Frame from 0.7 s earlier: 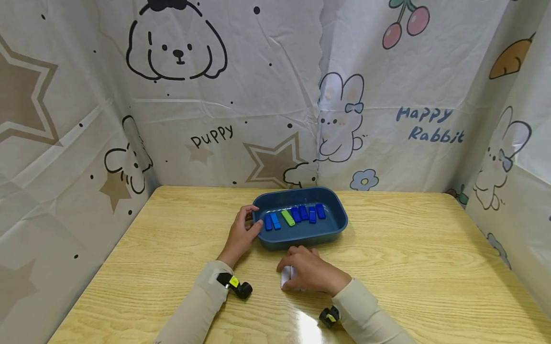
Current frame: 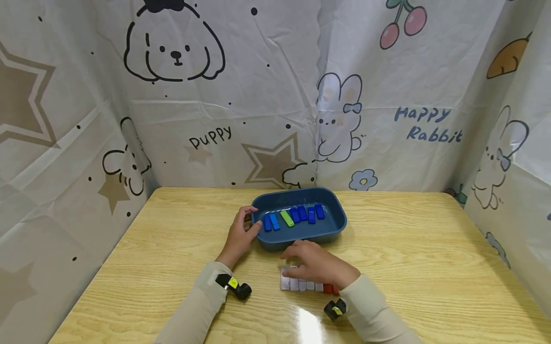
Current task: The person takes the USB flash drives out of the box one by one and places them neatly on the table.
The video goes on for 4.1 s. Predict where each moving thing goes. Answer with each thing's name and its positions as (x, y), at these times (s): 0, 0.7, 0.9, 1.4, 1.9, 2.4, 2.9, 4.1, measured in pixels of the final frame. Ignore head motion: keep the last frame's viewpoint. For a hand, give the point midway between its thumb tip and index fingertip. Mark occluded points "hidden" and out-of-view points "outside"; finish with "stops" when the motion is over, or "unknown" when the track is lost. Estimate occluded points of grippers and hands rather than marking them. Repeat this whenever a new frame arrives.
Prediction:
right hand: (276, 263) (293, 238) (297, 236) (310, 221) (316, 216) (313, 211) (314, 217) (311, 219)

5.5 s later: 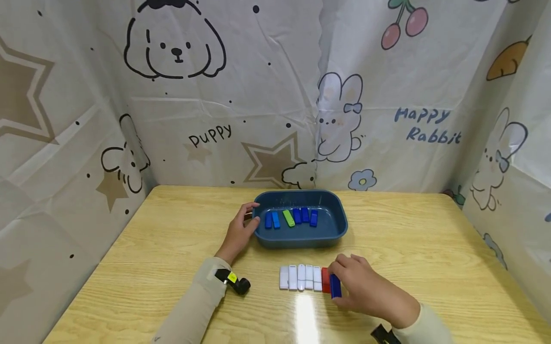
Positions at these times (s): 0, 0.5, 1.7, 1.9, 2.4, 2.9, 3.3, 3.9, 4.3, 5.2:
dark blue USB flash drive: (336, 286) (337, 316) (336, 311) stops
dark blue USB flash drive: (313, 218) (313, 218) (313, 218) (313, 218) (313, 218) (313, 218) (313, 218) (313, 218) (318, 225) (320, 234)
right hand: (323, 284) (326, 307) (336, 314) (335, 312) (338, 310) (333, 298) (319, 250) (309, 220) (307, 226) (309, 234)

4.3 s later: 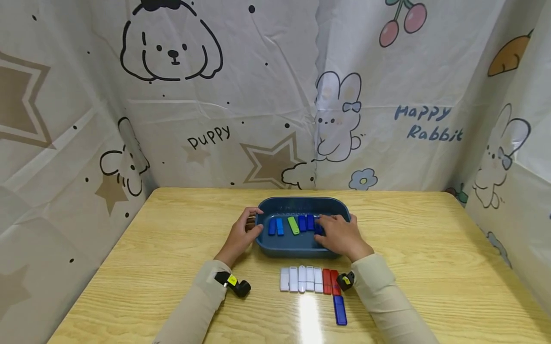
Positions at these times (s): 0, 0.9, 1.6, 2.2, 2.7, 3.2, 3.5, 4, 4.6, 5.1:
dark blue USB flash drive: (319, 226) (320, 235) (321, 236) (319, 244) (324, 302) (326, 317) (330, 315) (330, 311) stops
right hand: (308, 227) (309, 235) (309, 235) (310, 246) (313, 298) (316, 313) (318, 313) (320, 305) (315, 248) (304, 220)

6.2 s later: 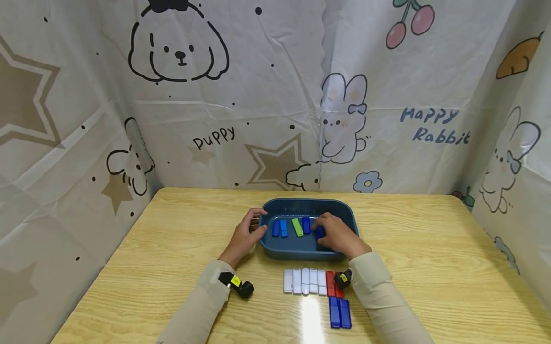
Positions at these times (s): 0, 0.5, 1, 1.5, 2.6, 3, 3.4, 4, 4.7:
dark blue USB flash drive: (319, 231) (320, 228) (319, 227) (320, 274) (324, 316) (325, 313) stops
right hand: (308, 233) (306, 229) (307, 226) (307, 271) (314, 312) (316, 310) (315, 307) (311, 266) (300, 220)

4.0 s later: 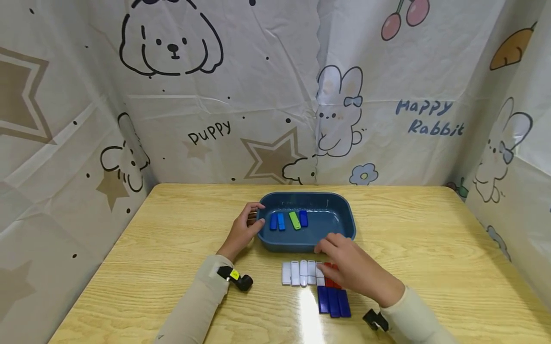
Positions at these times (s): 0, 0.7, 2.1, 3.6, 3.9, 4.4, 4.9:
dark blue USB flash drive: (304, 218) (304, 218) (310, 227) (304, 275) (311, 294) (312, 302) (312, 303)
right hand: (309, 258) (297, 213) (298, 227) (293, 274) (300, 290) (302, 298) (301, 299)

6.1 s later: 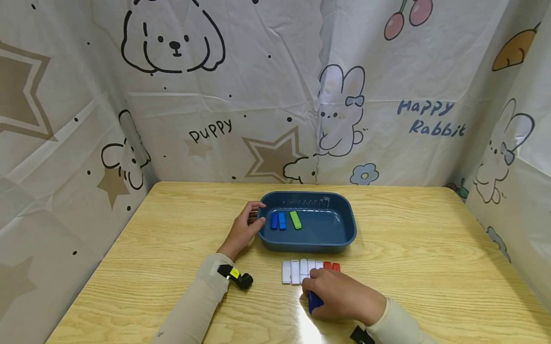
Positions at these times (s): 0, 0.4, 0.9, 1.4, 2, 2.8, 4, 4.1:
right hand: (302, 299) (302, 293) (301, 251) (295, 221) (291, 213) (289, 224) (288, 219) (287, 220)

